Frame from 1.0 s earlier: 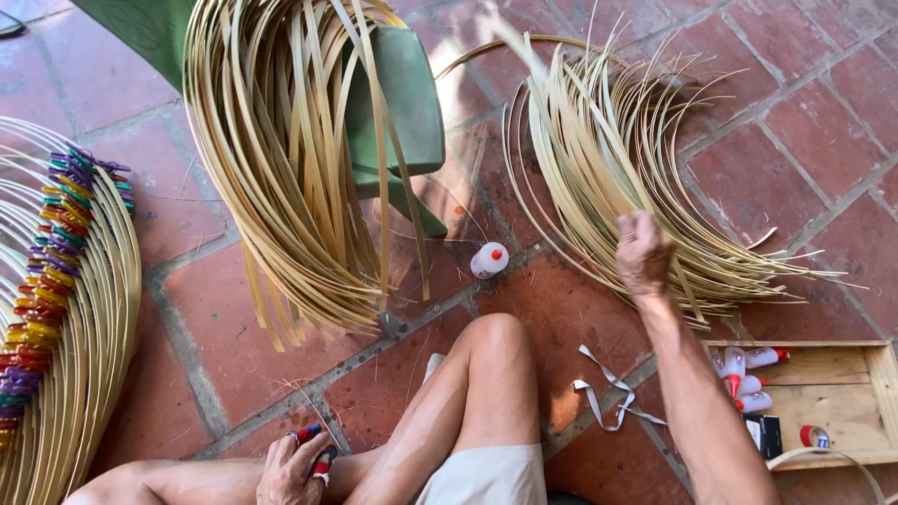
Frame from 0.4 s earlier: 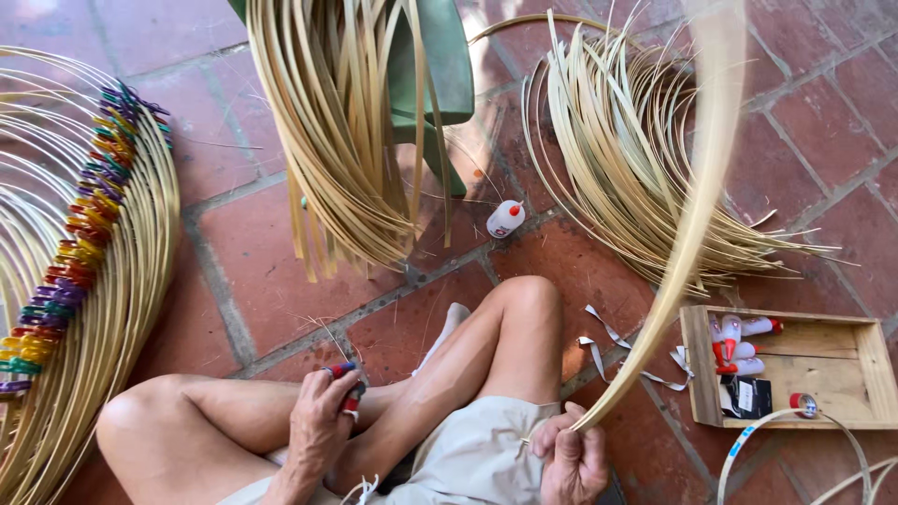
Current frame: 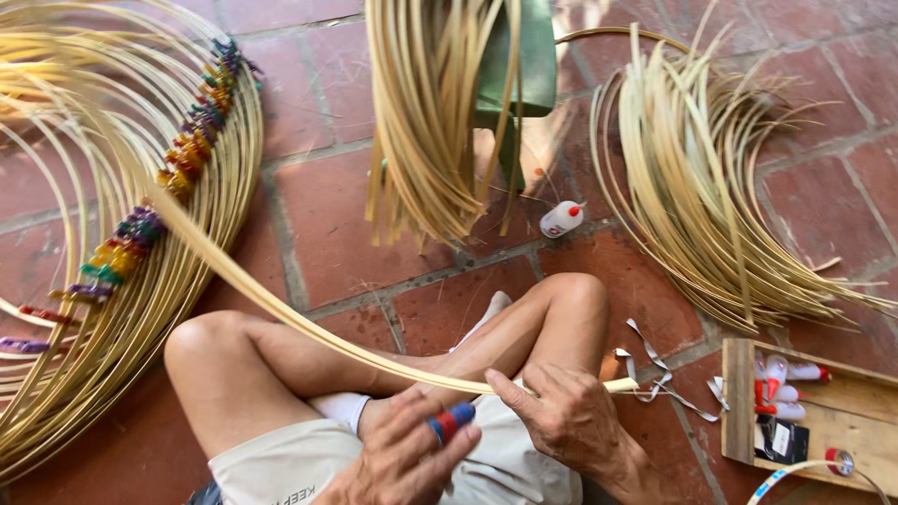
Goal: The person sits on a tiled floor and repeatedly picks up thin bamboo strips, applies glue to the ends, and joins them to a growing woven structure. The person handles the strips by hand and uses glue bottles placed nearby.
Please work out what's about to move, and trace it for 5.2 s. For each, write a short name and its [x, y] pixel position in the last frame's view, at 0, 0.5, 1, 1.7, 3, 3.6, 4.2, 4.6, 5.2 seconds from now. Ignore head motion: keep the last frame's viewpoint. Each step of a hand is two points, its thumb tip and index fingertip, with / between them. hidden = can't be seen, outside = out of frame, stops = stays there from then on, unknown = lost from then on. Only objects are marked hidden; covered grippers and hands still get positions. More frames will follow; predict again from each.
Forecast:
few long thin bamboo strips held together: [302, 325] [346, 373] [354, 379] [342, 388] hidden hidden hidden hidden hidden
bundle of wide tan bamboo strips: [425, 91] [425, 91] [425, 91] [425, 91] [425, 91] [442, 66] [457, 64] [466, 70] [467, 73]
left hand: [454, 458]/[468, 426] [484, 432]/[518, 435] [526, 451]/[558, 446] outside [331, 77]/[344, 97] [426, 82]/[395, 49] [432, 93]/[418, 48] [436, 92]/[426, 64] [444, 85]/[443, 59]
right hand: [532, 407]/[502, 377] [560, 441]/[593, 424] [655, 439]/[611, 394] [550, 448]/[552, 497] [474, 157]/[483, 139] [481, 8]/[508, 29] [488, 56]/[497, 52] [483, 55]/[490, 59] [475, 71]/[489, 53]

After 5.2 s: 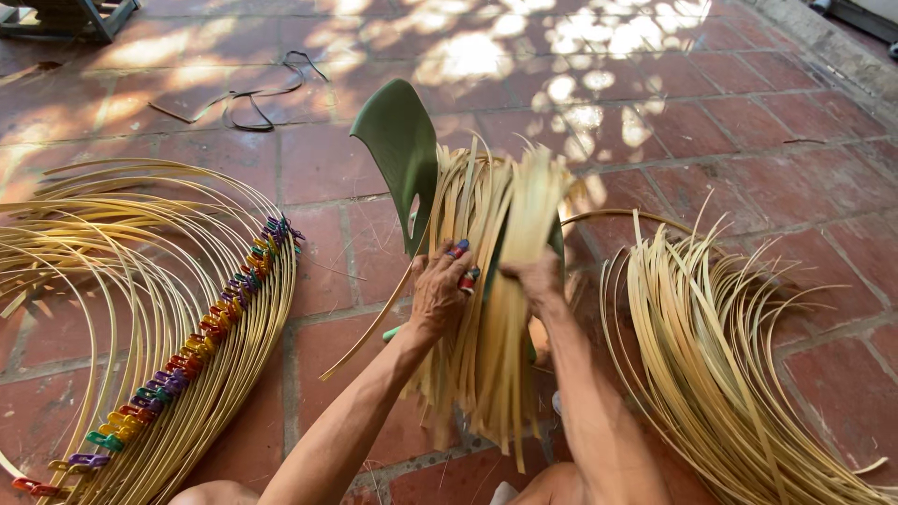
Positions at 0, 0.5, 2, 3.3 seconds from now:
bundle of wide tan bamboo strips: [491, 281] [463, 276] [362, 310] [362, 310]
curved bamboo strip bundle with colorful clips: [185, 344] [185, 344] [198, 374] [204, 382]
left hand: [471, 274]/[471, 254] [416, 266]/[387, 239] [121, 453]/[122, 446] [166, 470]/[179, 441]
right hand: [498, 260]/[512, 245] [493, 249]/[534, 240] [429, 435]/[425, 428] [252, 382]/[250, 392]

